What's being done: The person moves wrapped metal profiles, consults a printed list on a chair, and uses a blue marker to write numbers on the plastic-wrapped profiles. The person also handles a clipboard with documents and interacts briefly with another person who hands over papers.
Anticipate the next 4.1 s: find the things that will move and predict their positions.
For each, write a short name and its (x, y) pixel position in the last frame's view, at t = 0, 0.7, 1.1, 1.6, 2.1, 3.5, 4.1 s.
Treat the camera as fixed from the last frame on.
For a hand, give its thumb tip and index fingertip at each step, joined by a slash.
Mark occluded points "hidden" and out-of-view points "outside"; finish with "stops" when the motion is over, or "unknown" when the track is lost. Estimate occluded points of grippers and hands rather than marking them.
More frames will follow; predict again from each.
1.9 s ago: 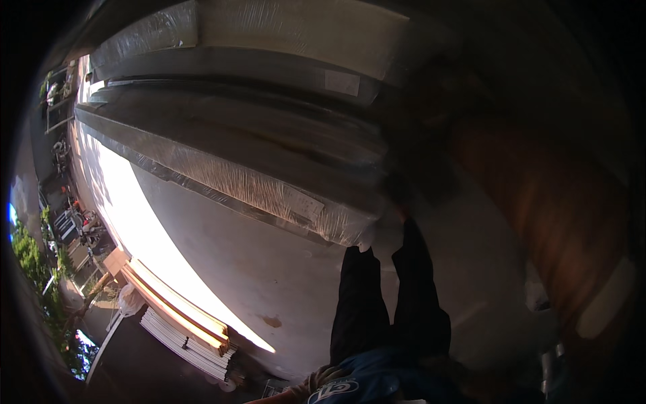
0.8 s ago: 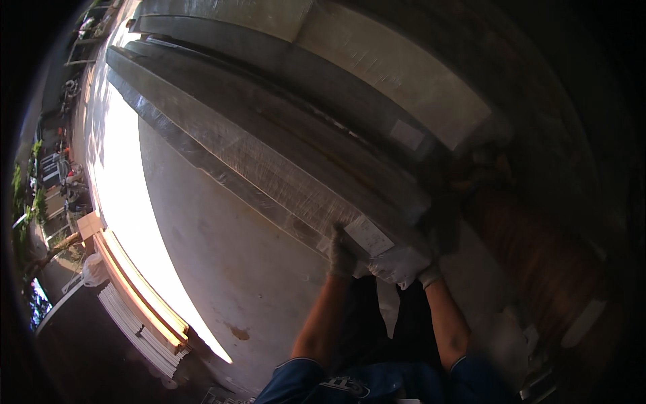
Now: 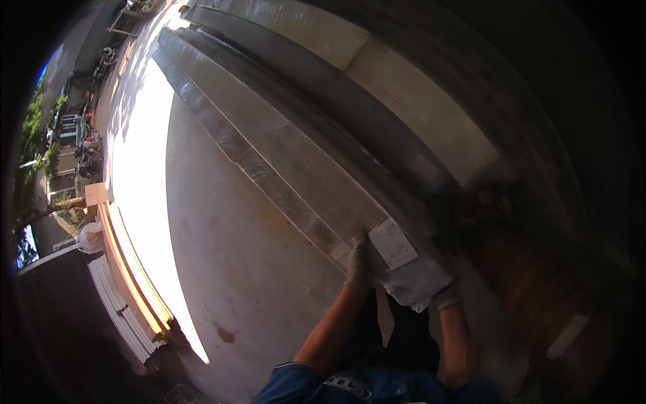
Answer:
long plastic-wrapped profile bundle with white label: (288, 157) (290, 153) (287, 146) (286, 145) (284, 142) (335, 62) (335, 62)
left hand: (360, 231)/(376, 231) (365, 237)/(372, 238) (373, 231)/(376, 229) (373, 232)/(376, 231) (355, 214)/(356, 212) (223, 280)/(226, 280) (166, 244)/(173, 243)
right hand: (447, 257)/(436, 255) (431, 269)/(436, 263) (450, 256)/(442, 253) (439, 254)/(443, 239) (417, 256)/(433, 237) (302, 243)/(319, 227) (238, 176)/(264, 170)

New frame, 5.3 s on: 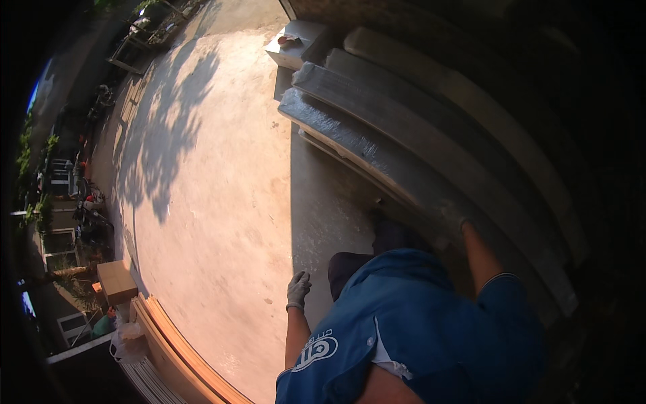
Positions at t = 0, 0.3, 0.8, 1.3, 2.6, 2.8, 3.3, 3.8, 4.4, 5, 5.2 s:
long plastic-wrapped profile bundle with white label: (439, 149) (439, 149) (439, 149) (393, 148) (379, 156) (375, 153) (384, 157) (384, 152) (372, 152) (395, 163) (399, 165)
left hand: (307, 273)/(305, 272) (273, 270)/(275, 272) (234, 103)/(237, 107) (298, 76)/(303, 66) (310, 74)/(326, 74) (311, 69)/(327, 68) (314, 79)/(332, 77) (312, 78)/(330, 76) (311, 81)/(327, 80) stops
right hand: (433, 208)/(435, 203) (388, 141)/(392, 143) (355, 202)/(358, 207) (326, 130)/(324, 137) (307, 93)/(314, 100) (305, 90)/(317, 98) (323, 98)/(326, 103) (325, 102)/(327, 99) (323, 110)/(323, 104) (383, 102)/(399, 111) (390, 101)/(405, 112)

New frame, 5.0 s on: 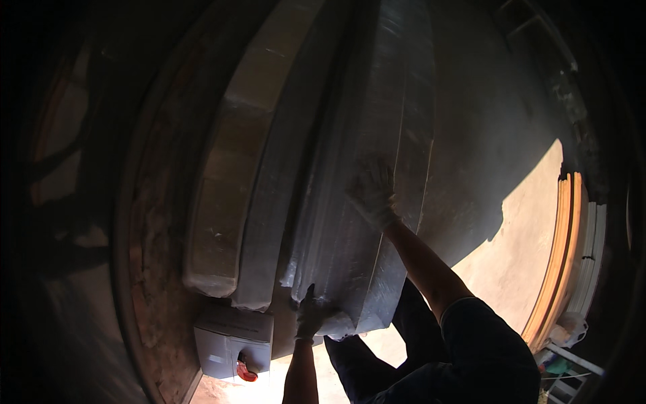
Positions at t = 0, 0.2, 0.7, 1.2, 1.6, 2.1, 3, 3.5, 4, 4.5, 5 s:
long plastic-wrapped profile bundle with white label: (370, 162) (370, 155) (369, 151) (368, 150) (371, 129) (310, 106) stops
left hand: (339, 310)/(311, 285) (335, 311)/(310, 288) (332, 314)/(329, 307) (331, 311)/(332, 309) (326, 304)/(296, 286) (362, 345)/(330, 337) (378, 377)/(375, 380) (462, 274)/(454, 271) (440, 237)/(431, 243) (445, 115)/(438, 113) (468, 175)/(466, 178)
right hand: (348, 192)/(362, 161) (339, 183)/(354, 153) (341, 183)/(354, 154) (339, 186)/(352, 156) (340, 186)/(351, 156) (473, 248)/(473, 245) (494, 291)/(490, 291) (533, 254)/(529, 253) (531, 210)/(529, 212) (522, 193)/(518, 192) (528, 99)/(527, 102)

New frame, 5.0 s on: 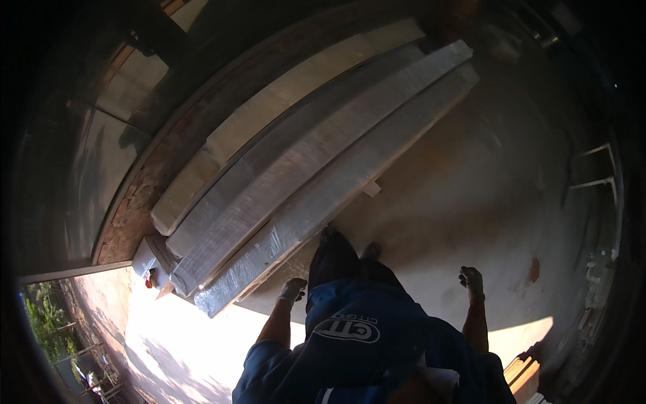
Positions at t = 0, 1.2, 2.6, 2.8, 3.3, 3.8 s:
left hand: (304, 281)/(306, 282) (283, 232)/(284, 233) (455, 145)/(449, 145) (478, 120)/(474, 120) (501, 121)/(494, 124) (508, 107)/(503, 110)
right hand: (462, 267)/(461, 270) (408, 267)/(409, 270) (520, 221)/(518, 225) (522, 215)/(519, 220) (542, 203)/(540, 203) (556, 147)/(554, 149)

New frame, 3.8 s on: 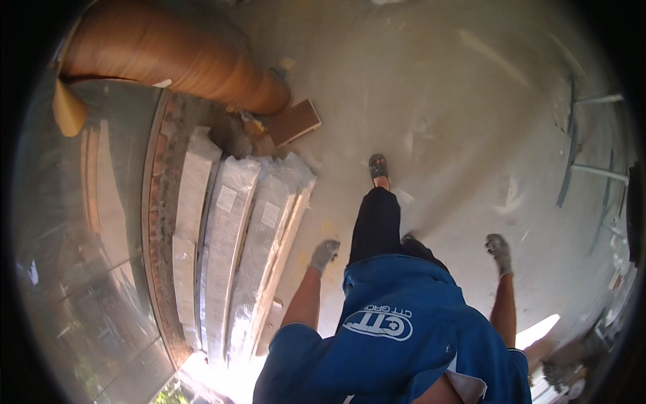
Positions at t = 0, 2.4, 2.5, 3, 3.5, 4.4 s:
left hand: (339, 242)/(338, 242) (356, 200)/(359, 203) (355, 204)/(359, 207) (346, 204)/(349, 206) (350, 205)/(349, 207) (339, 201)/(343, 203)
right hand: (489, 240)/(487, 238) (421, 65)/(426, 68) (420, 65)/(424, 67) (437, 83)/(437, 84) (439, 91)/(442, 92) (441, 90)/(444, 97)

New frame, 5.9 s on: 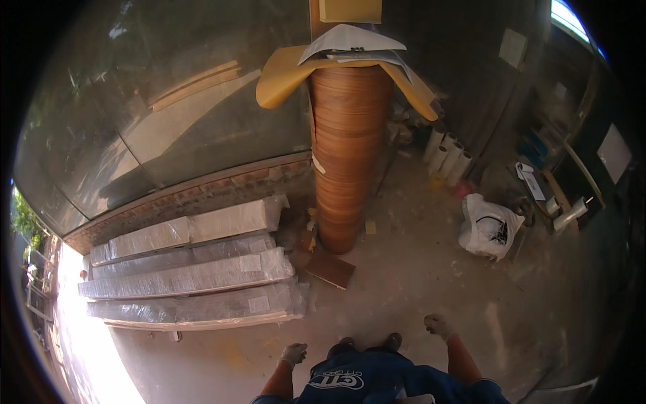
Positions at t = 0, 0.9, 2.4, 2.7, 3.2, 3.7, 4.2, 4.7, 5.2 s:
printed sheets with binder clip: (351, 40) (351, 40) (335, 109) (349, 116) (364, 121) (381, 119) (382, 122) (383, 126) (385, 132)
left hand: (306, 344)/(306, 346) (319, 323)/(319, 325) (317, 124)/(301, 112) (344, 138)/(332, 128) (369, 155)/(361, 143) (374, 156)/(379, 148) (377, 153)/(381, 147) (373, 158)/(378, 151) (369, 164)/(375, 158)
right hand: (426, 321)/(425, 319) (428, 47)/(425, 40) (425, 113)/(401, 106) (401, 122)/(398, 107) (420, 116)/(417, 103) (437, 109)/(430, 107) (442, 110)/(436, 117) (441, 111)/(432, 112) (440, 113)/(430, 116)

